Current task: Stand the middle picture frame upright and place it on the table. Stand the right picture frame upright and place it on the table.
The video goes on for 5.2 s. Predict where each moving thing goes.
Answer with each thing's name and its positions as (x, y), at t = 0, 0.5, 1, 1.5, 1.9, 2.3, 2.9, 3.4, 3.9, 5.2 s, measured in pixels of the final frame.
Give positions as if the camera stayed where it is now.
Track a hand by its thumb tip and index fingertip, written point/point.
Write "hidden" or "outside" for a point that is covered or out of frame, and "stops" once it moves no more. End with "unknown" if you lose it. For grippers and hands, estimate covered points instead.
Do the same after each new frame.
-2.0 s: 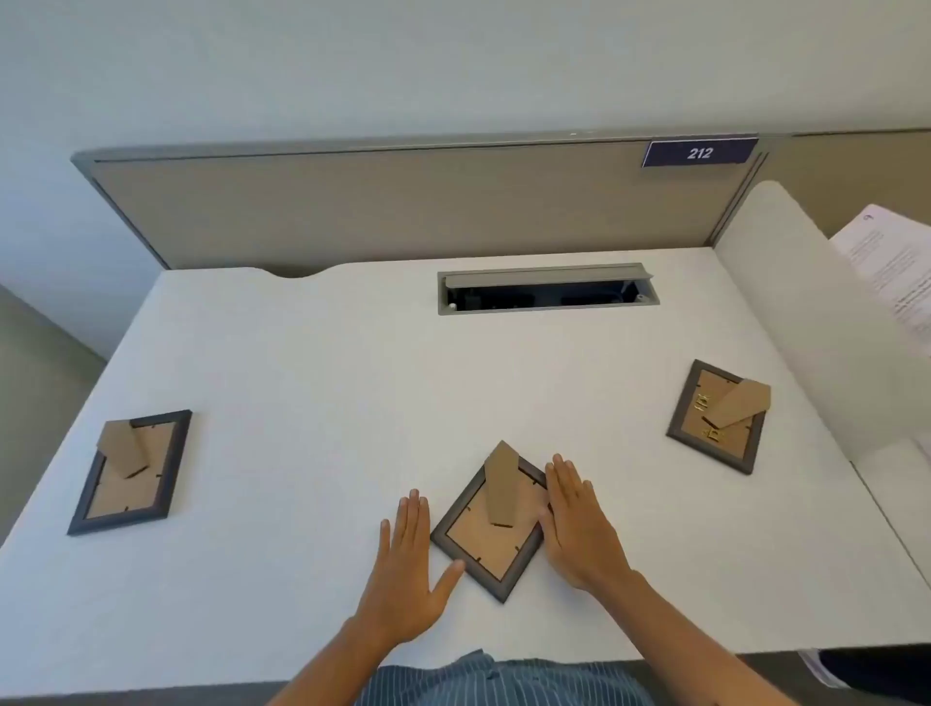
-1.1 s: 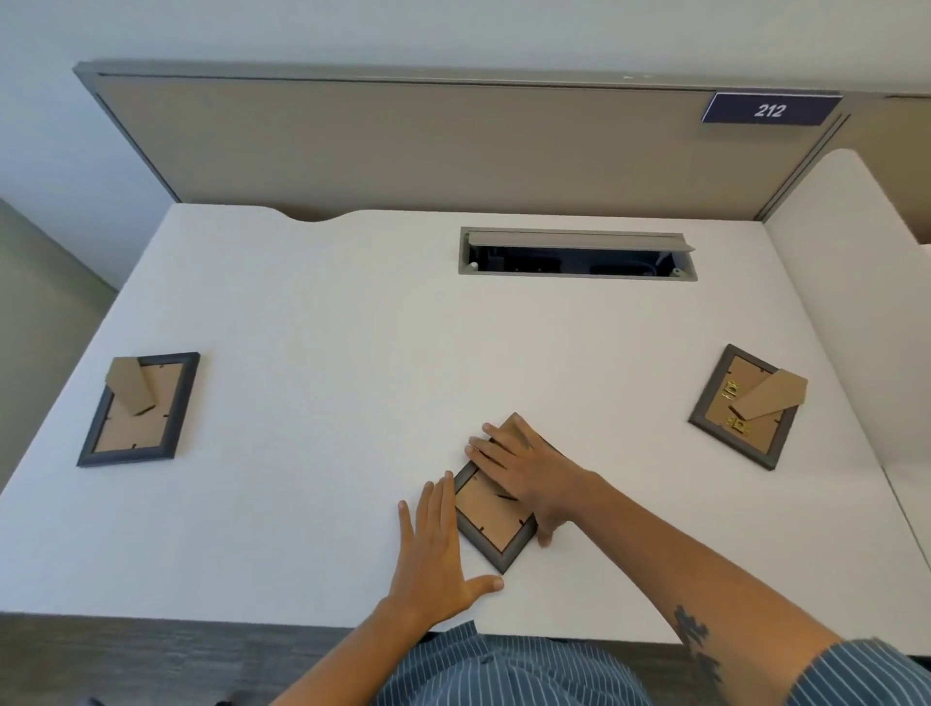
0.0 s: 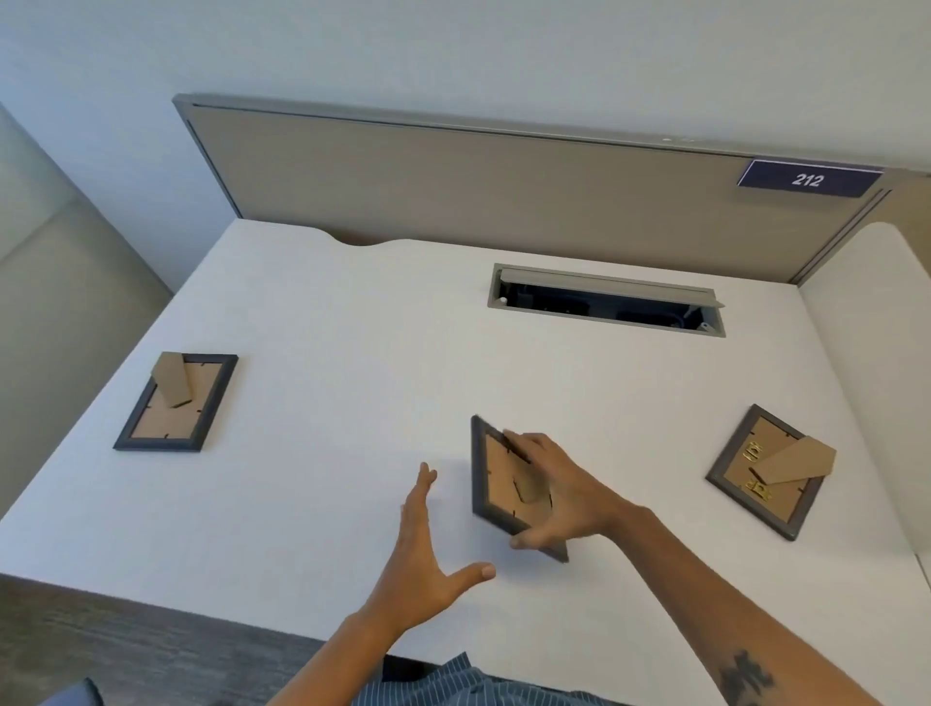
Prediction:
black picture frame with birthday print: (515, 486) (586, 500) (598, 496) (622, 459) stops
black picture frame with flower print: (768, 470) (768, 470) (768, 470) (768, 470) (768, 470) (768, 470) (768, 470) (768, 470) (769, 469) (749, 532)
left hand: (496, 565)/(429, 467) (560, 538)/(513, 434) (634, 567)/(577, 418) (646, 524)/(604, 384) (628, 509)/(622, 390) (613, 509)/(603, 397) (622, 509)/(602, 396) (579, 548)/(546, 458) (587, 576)/(553, 491) (781, 611)/(747, 507)
right hand: (509, 539)/(504, 432) (601, 488)/(542, 461) (587, 506)/(567, 445) (613, 504)/(615, 413) (612, 500)/(609, 433) (609, 502)/(611, 428) (611, 502)/(620, 423) (741, 533)/(720, 432) (815, 538)/(729, 434) outside

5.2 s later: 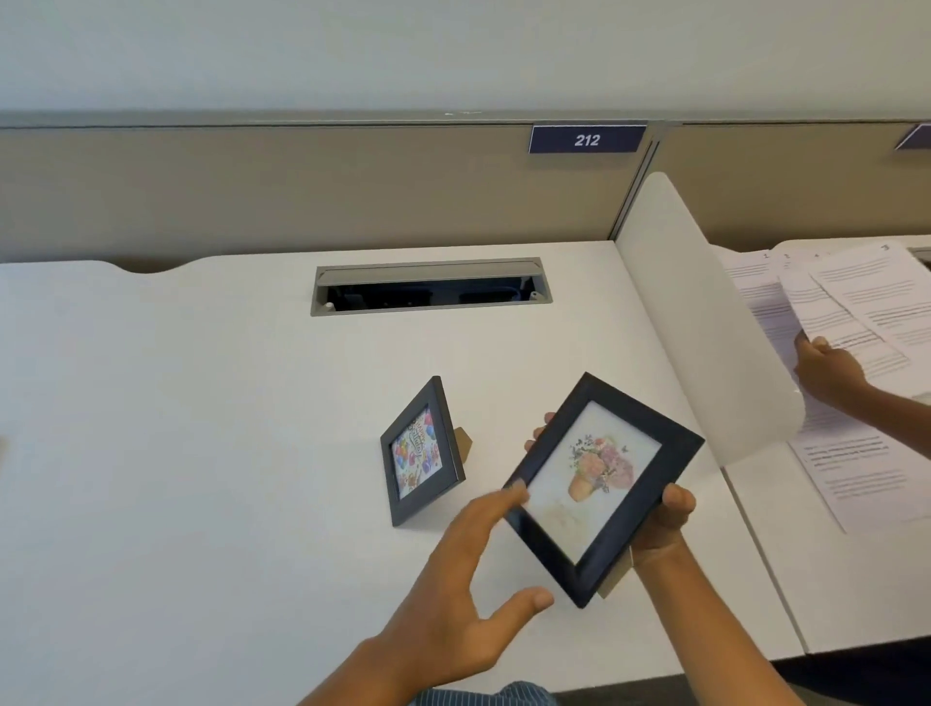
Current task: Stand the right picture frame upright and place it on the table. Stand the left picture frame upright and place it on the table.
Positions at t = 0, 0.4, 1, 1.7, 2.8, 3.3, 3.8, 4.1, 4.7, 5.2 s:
black picture frame with flower print: (596, 485) (579, 475) (576, 475) (562, 465) (551, 455) stops
left hand: (546, 586)/(515, 485) (613, 596)/(507, 421) (609, 548)/(542, 395) (571, 531)/(541, 401) (572, 518)/(535, 401) (647, 519)/(584, 411) (435, 449)/(381, 362) (243, 461)/(186, 390) outside outside
right hand: (833, 363)/(844, 361) (780, 356)/(790, 375) (555, 531)/(539, 461) (581, 500)/(563, 460) (579, 486)/(562, 448) (613, 451)/(606, 393) (484, 403)/(504, 329) (295, 425)/(311, 348) (66, 510)/(71, 447) outside

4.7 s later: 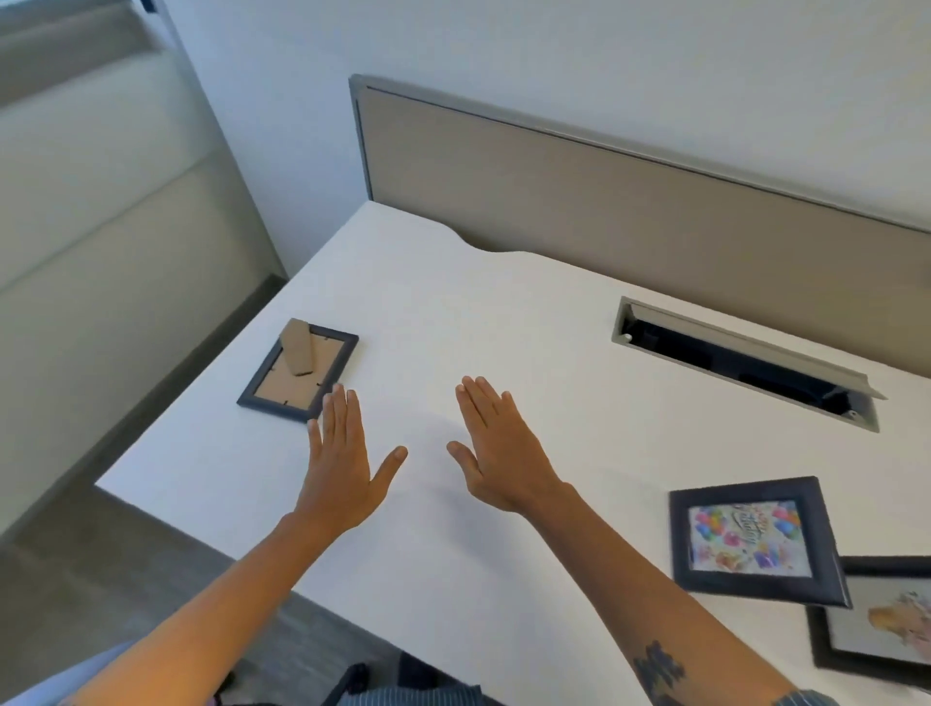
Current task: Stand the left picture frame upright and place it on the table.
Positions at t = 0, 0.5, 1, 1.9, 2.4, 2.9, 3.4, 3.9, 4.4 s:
brown picture frame with donut print: (300, 371) (300, 371) (301, 370) (463, 455) (619, 456) (685, 480) (638, 503) (630, 510) (621, 508)
left hand: (405, 447)/(357, 392) (330, 414)/(265, 372) (329, 403)/(252, 364) (447, 495)/(466, 396) (594, 464)/(549, 352) (703, 569)/(656, 405) (709, 621)/(636, 414) (672, 596)/(628, 417) (641, 576)/(633, 428)
right hand: (459, 440)/(469, 389) (350, 433)/(354, 382) (346, 447)/(349, 393) (472, 512)/(447, 395) (658, 456)/(573, 427) (743, 506)/(640, 443) (632, 574)/(620, 450) (640, 577)/(641, 454) (639, 525)/(627, 481)

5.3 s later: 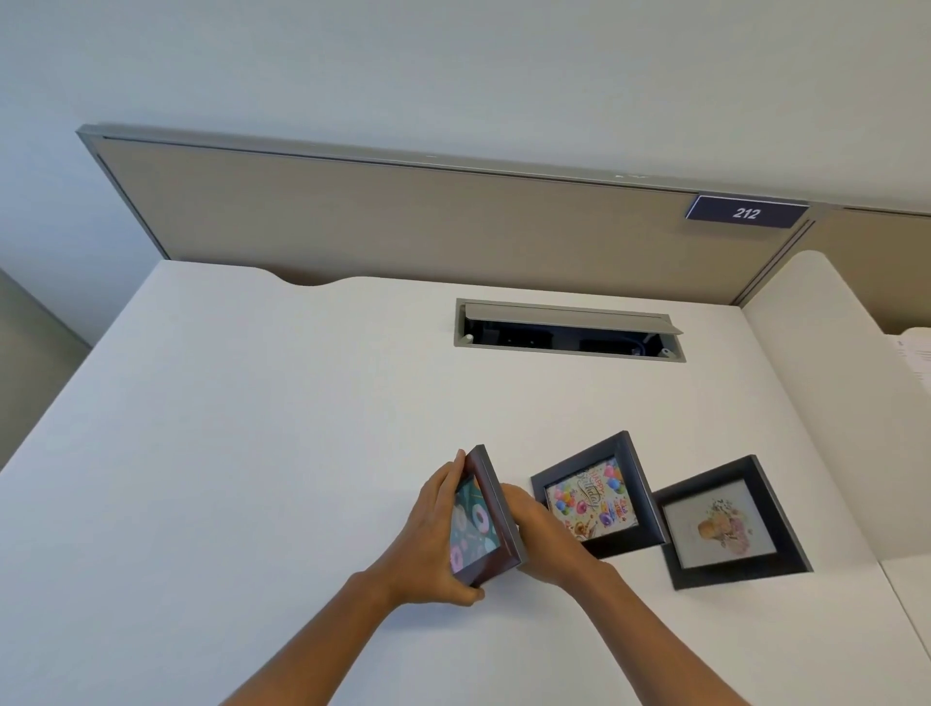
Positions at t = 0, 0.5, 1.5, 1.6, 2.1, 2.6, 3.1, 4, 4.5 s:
brown picture frame with donut print: (476, 521) (471, 523) (473, 526) (468, 522) (374, 447) (250, 375) (179, 315) (157, 292) (159, 293)
left hand: (491, 590)/(462, 457) (464, 530)/(441, 468) (437, 486)/(447, 474) (432, 478)/(442, 476) (315, 428)/(329, 420) (190, 376)/(201, 364) (121, 323)/(130, 314) (114, 282)/(129, 288) (126, 278)/(135, 276)
right hand: (485, 540)/(469, 489) (500, 562)/(513, 493) (483, 572)/(487, 543) (481, 563)/(488, 532) (406, 454)/(396, 435) (285, 362)/(266, 354) (214, 300)/(200, 299) (192, 276)/(182, 274) (198, 278)/(186, 276)

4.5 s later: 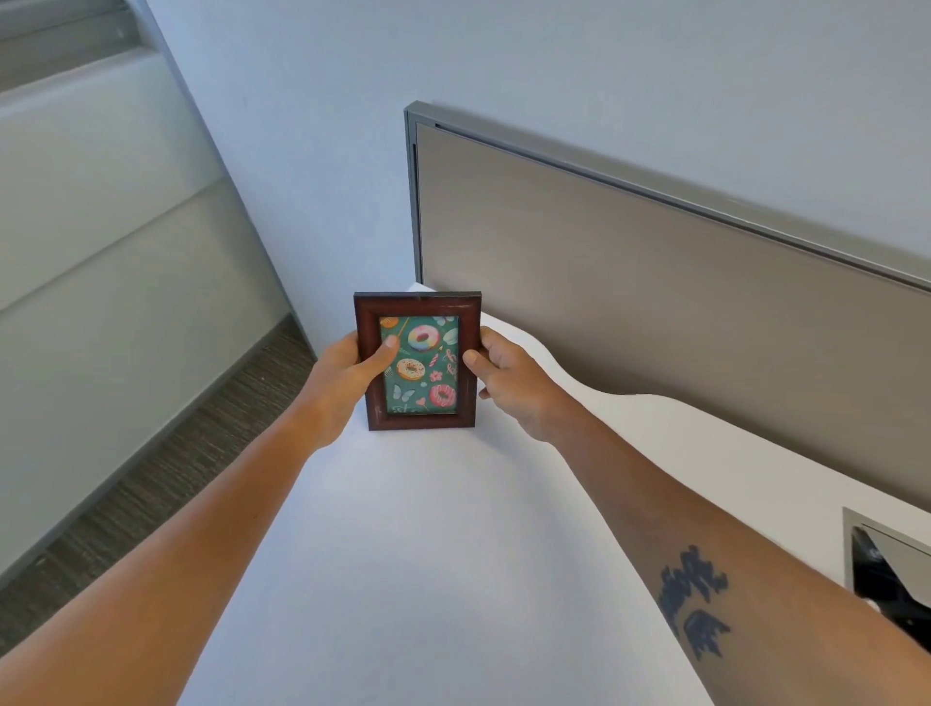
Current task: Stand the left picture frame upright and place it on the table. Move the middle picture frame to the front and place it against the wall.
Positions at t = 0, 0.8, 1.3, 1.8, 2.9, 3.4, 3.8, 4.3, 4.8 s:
left hand: (395, 342)/(400, 333) (376, 377)/(353, 362) (396, 506)/(344, 455) outside outside outside outside outside outside
right hand: (472, 354)/(458, 345) (457, 419)/(481, 387) (553, 615)/(570, 551) outside outside outside outside outside outside

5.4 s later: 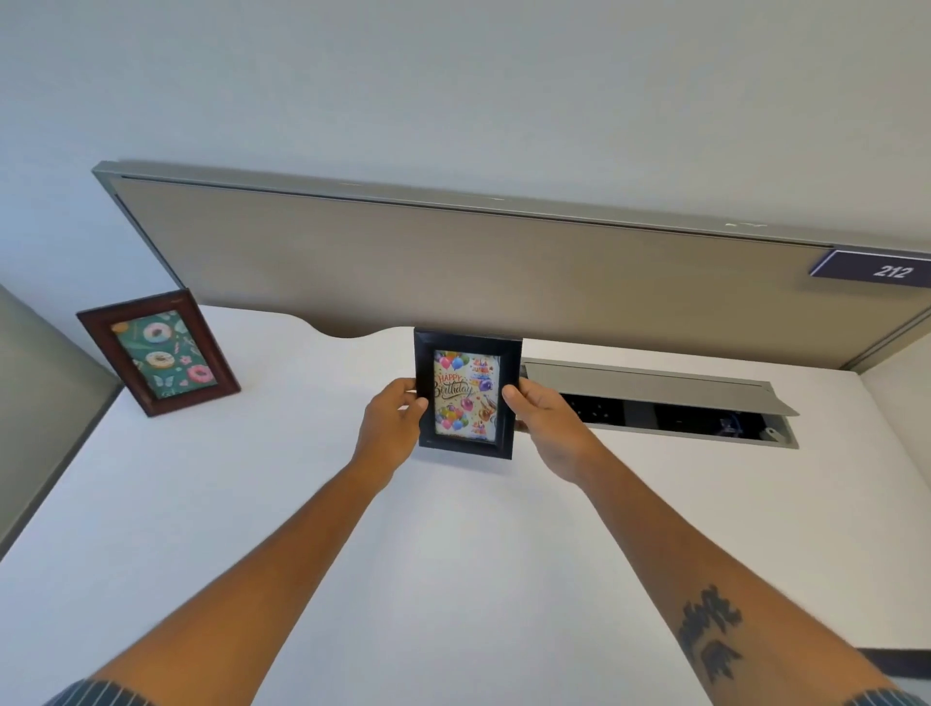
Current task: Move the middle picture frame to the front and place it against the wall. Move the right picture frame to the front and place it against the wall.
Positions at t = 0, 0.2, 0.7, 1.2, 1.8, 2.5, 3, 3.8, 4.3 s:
black picture frame with birthday print: (467, 395) (465, 377) (477, 359) stops
black picture frame with flower print: (898, 667) (898, 667) (898, 667) (898, 667) (898, 667) (898, 667) (898, 667) (898, 667) outside
left hand: (421, 396)/(414, 386) (420, 373)/(415, 367) (434, 356)/(429, 350) (438, 359)/(433, 353) (446, 364)/(431, 348) (500, 475)/(455, 407) (594, 545)/(559, 450) (850, 680)/(810, 580) (891, 673)/(851, 611)
right hand: (503, 387)/(489, 389) (498, 370)/(485, 373) (507, 354)/(497, 354) (509, 356)/(500, 357) (507, 367)/(505, 354) (579, 463)/(596, 415) (695, 565)/(728, 503) outside outside

